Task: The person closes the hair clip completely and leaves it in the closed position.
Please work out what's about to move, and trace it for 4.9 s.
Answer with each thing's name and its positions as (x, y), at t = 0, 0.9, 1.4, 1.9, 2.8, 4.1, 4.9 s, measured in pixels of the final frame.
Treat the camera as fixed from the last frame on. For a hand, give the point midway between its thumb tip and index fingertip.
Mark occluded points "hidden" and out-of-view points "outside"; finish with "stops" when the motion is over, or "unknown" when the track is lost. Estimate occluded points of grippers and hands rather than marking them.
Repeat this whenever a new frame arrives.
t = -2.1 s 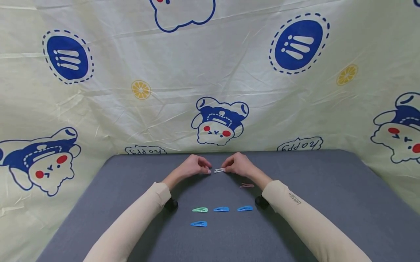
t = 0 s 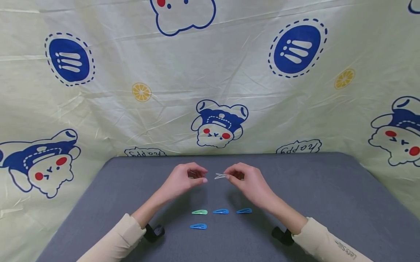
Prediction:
white snap hair clip: (221, 176) (224, 190) (228, 200) (229, 210) (227, 214) (225, 219) (228, 220)
left hand: (215, 176) (218, 190) (220, 200) (224, 209) (232, 215) (229, 218) (230, 220)
right hand: (232, 176) (236, 189) (240, 200) (242, 208) (240, 213) (238, 217) (241, 217)

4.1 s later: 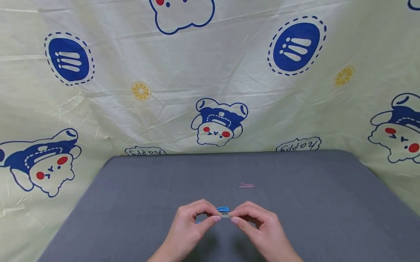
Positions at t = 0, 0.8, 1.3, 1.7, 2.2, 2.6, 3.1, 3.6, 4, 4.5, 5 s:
left hand: (229, 216) (231, 218) (230, 216) (229, 215) (227, 217) (226, 220) (225, 220) (224, 220) stops
right hand: (238, 214) (241, 215) (240, 214) (239, 216) (237, 218) (236, 219) stops

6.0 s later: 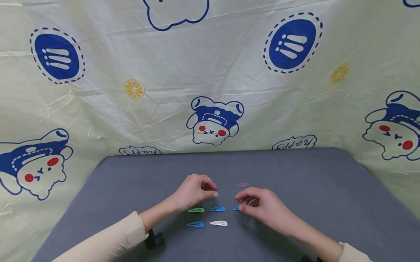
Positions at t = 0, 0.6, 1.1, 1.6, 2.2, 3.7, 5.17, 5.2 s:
pink snap hair clip: (243, 184) (243, 184) (243, 184) (243, 185) (242, 184) (232, 180) (231, 193) (231, 193)
left hand: (225, 192) (232, 184) (237, 181) (240, 182) (239, 183) (219, 177) (213, 195) (214, 196)
right hand: (243, 202) (251, 188) (256, 182) (254, 183) (253, 183) (243, 180) (243, 192) (243, 192)

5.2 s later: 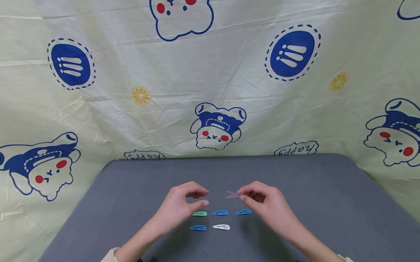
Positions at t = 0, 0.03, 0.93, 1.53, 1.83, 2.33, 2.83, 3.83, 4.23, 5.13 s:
pink snap hair clip: (234, 195) (234, 195) (236, 211) (231, 218) (228, 218) (226, 219) (228, 223) (236, 217) (241, 214) (247, 219)
left hand: (216, 197) (217, 198) (224, 211) (234, 218) (232, 218) (230, 220) (232, 223) (237, 216) (241, 214) (247, 221)
right hand: (246, 195) (246, 195) (248, 208) (243, 216) (240, 217) (237, 218) (241, 222) (247, 218) (251, 215) (258, 219)

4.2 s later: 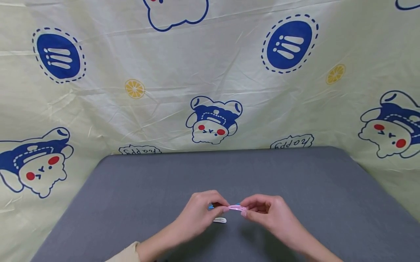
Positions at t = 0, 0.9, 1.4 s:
left hand: (237, 208) (244, 214) (243, 215)

